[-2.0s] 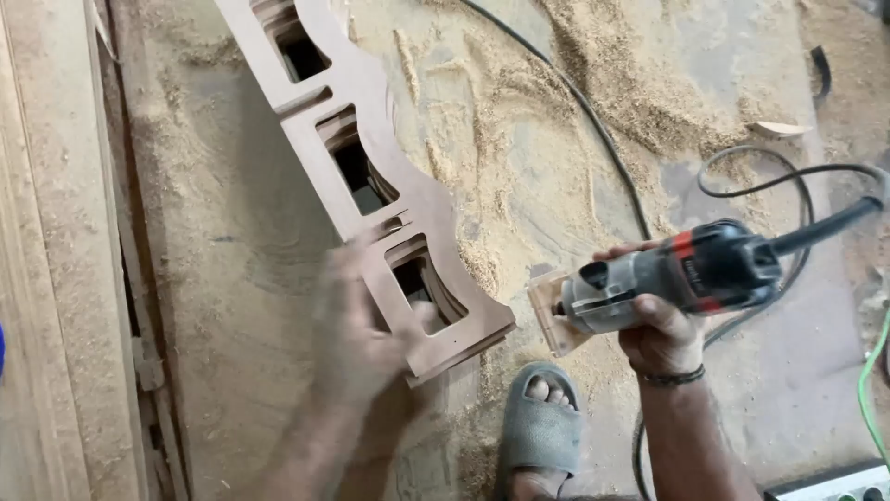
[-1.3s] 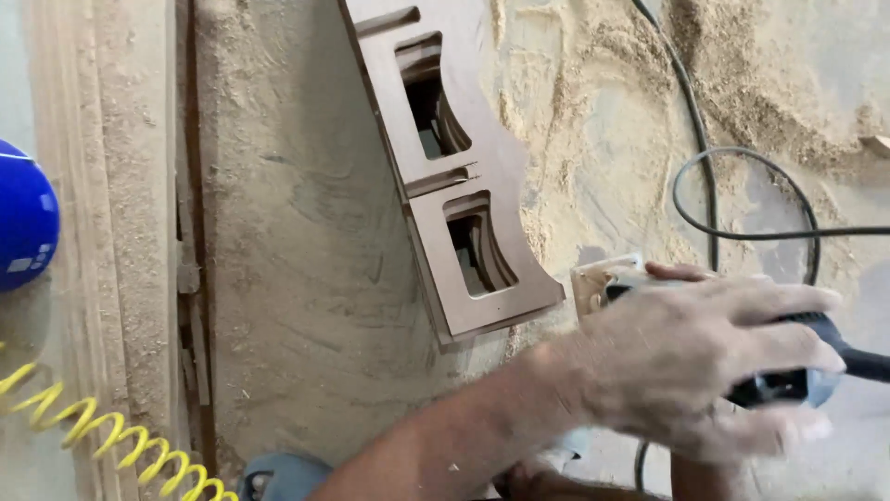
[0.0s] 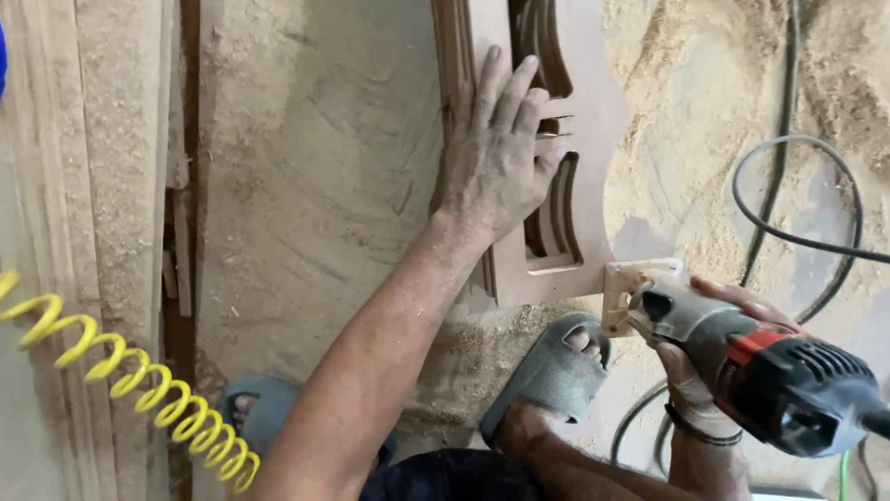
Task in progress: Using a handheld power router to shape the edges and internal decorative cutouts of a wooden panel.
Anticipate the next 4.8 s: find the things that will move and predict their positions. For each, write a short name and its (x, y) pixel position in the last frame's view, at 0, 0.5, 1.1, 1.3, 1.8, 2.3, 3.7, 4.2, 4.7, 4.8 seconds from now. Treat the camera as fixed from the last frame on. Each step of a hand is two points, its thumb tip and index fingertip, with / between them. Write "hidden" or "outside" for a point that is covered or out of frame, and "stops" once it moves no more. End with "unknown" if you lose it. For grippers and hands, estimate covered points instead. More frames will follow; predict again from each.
handheld trim router: (744, 355) (723, 341) (704, 330) (706, 323) (716, 312) (714, 290) (755, 108) (740, 49) outside outside
wooden panel with cutouts: (545, 70) (544, 111) (534, 106) (537, 102) (538, 74) (542, 43) outside stops
left hand: (550, 143)/(542, 101) (545, 139)/(536, 94) (537, 136)/(535, 90) (540, 135)/(532, 89) (545, 144)/(535, 100) (532, 137)/(542, 90) (543, 135)/(543, 85) (557, 166)/(546, 95) (528, 169)/(545, 97) (525, 168)/(545, 95)
right hand: (660, 345)/(761, 309) (646, 329)/(689, 276) (642, 330)/(713, 278) (637, 331)/(706, 279) (644, 311)/(715, 253) (639, 296)/(709, 231) (662, 116)/(714, 65) (626, 80)/(698, 2) outside outside

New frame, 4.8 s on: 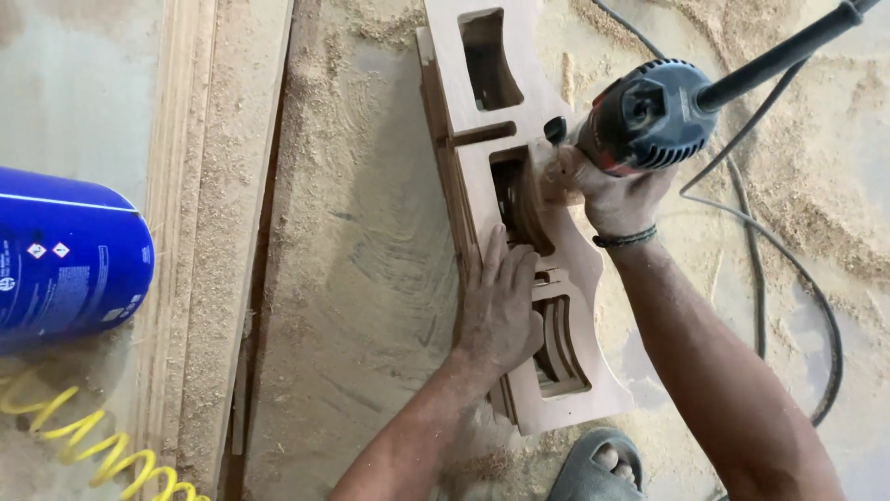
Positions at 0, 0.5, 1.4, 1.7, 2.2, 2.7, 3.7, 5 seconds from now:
handheld trim router: (629, 125) (642, 70) (608, 7) outside outside outside outside (793, 78)
wooden panel with cutouts: (526, 203) (527, 207) (528, 205) (528, 200) (524, 184) (522, 184) (523, 184) (530, 207)
left hand: (527, 312)/(535, 258) (528, 313)/(532, 258) (536, 316)/(538, 261) (531, 315)/(537, 261) (527, 309)/(535, 256) (523, 309)/(534, 259) (520, 307)/(533, 263) (551, 307)/(533, 249)
right hand: (554, 157)/(591, 131) (557, 115)/(586, 95) (555, 49)/(589, 12) (530, 7)/outside outside outside outside (681, 96)/(719, 97)

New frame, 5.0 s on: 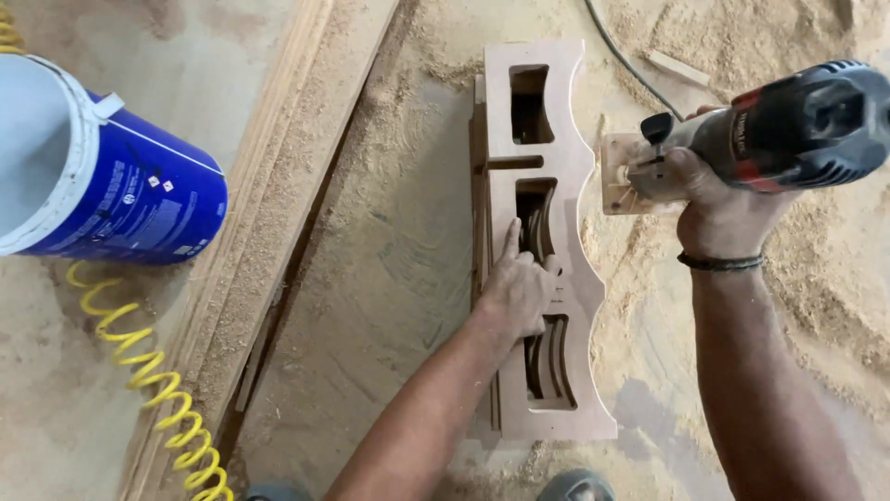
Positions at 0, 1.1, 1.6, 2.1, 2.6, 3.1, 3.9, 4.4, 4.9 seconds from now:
handheld trim router: (751, 142) (865, 275) (873, 284) (882, 293) (810, 312) (705, 197) (568, 138) (563, 154) (554, 155)
wooden panel with cutouts: (542, 234) (543, 256) (537, 248) (549, 283) (544, 288) (550, 289) (548, 285) stops
left hand: (547, 327)/(539, 272) (507, 330)/(485, 331) (517, 370)/(496, 344) (540, 396)/(532, 385) (542, 371)/(484, 361) (528, 303)/(486, 263) (522, 296)/(484, 255) stops
right hand: (663, 144)/(695, 150) (887, 275)/outside unknown

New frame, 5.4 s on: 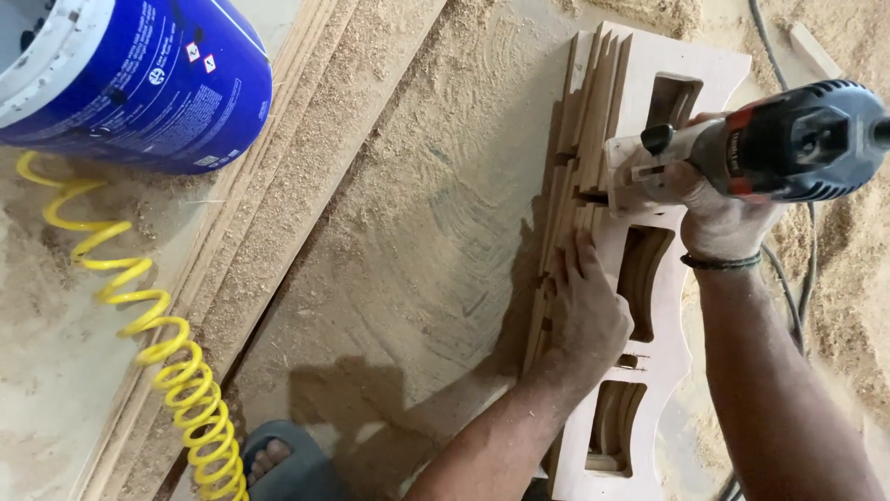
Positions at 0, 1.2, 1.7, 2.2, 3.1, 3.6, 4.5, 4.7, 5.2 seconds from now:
handheld trim router: (758, 150) (738, 35) (767, 37) (796, 40) (802, 97) (822, 136) (778, 150) (756, 140) (772, 84)
right hand: (671, 164)/(695, 141) (695, 19)/(750, 6) unknown

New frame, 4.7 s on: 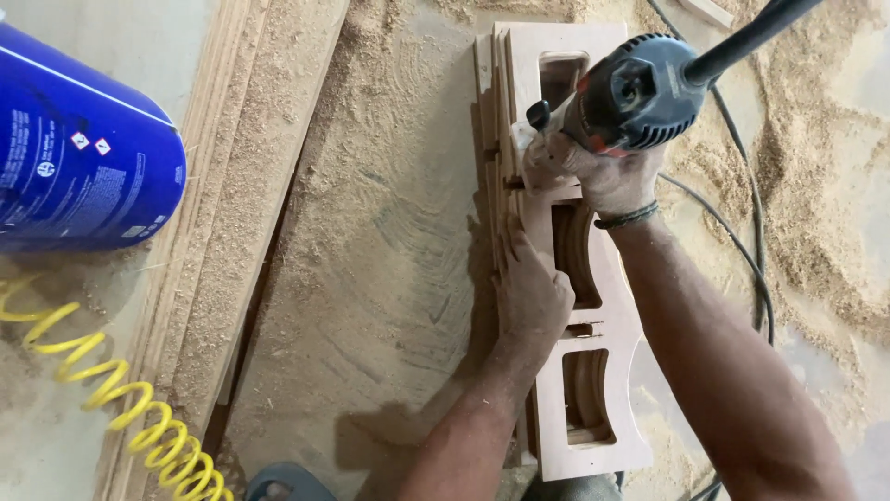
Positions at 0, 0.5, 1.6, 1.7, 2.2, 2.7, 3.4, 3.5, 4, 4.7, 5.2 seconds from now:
handheld trim router: (619, 100) (614, 49) outside outside (652, 38) (678, 100) (637, 105) (675, 109) (687, 311) (654, 330) (627, 330)
left hand: (547, 274)/(510, 220) (543, 276)/(510, 223) (545, 276)/(510, 220) (543, 275)/(508, 220) (551, 273)/(506, 221) (556, 274)/(502, 221) (546, 278)/(507, 227) (555, 285)/(508, 232) (568, 387)/(509, 326) (558, 394)/(511, 323) (558, 392)/(519, 326)
right hand: (551, 135)/(582, 114) (549, 76)/(581, 55) outside/(620, 4) (588, 0)/(625, 2) (587, 59)/(611, 50) (602, 126)/(648, 103) (558, 122)/(594, 117) (562, 144)/(601, 132) (607, 327)/(645, 274) (586, 355)/(629, 292) (567, 336)/(597, 307)

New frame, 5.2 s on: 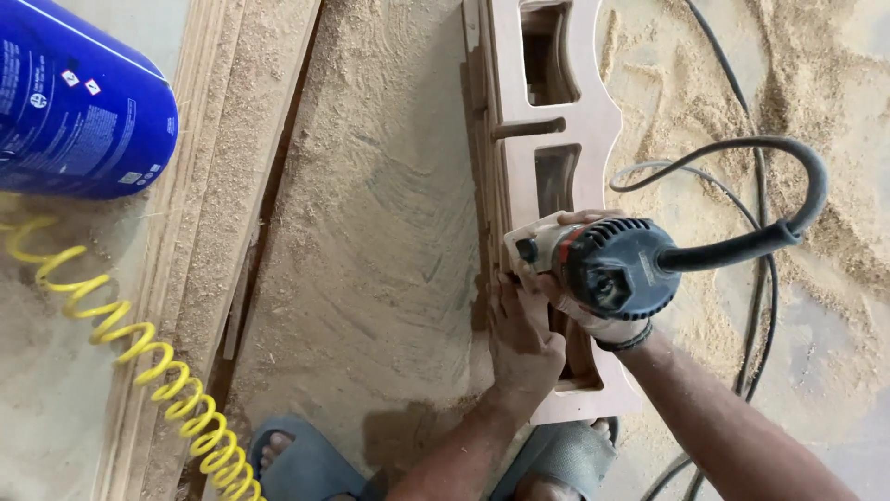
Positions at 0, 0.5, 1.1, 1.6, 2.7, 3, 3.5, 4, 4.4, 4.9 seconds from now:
handheld trim router: (598, 262) (597, 217) (592, 127) (593, 107) (650, 99) (646, 124) (642, 184) (650, 237) (654, 251) (613, 265)
wooden panel with cutouts: (562, 192) (558, 173) (552, 210) (554, 205) (565, 204) (563, 209) (561, 206) (565, 193) stops
right hand: (540, 271)/(567, 239) (535, 226)/(565, 188) (522, 145)/(579, 117) (515, 130)/(552, 123) (566, 124)/(619, 94) (567, 140)/(615, 113) (559, 198)/(600, 163) (575, 249)/(611, 203) (578, 262)/(629, 210) (540, 275)/(579, 231)

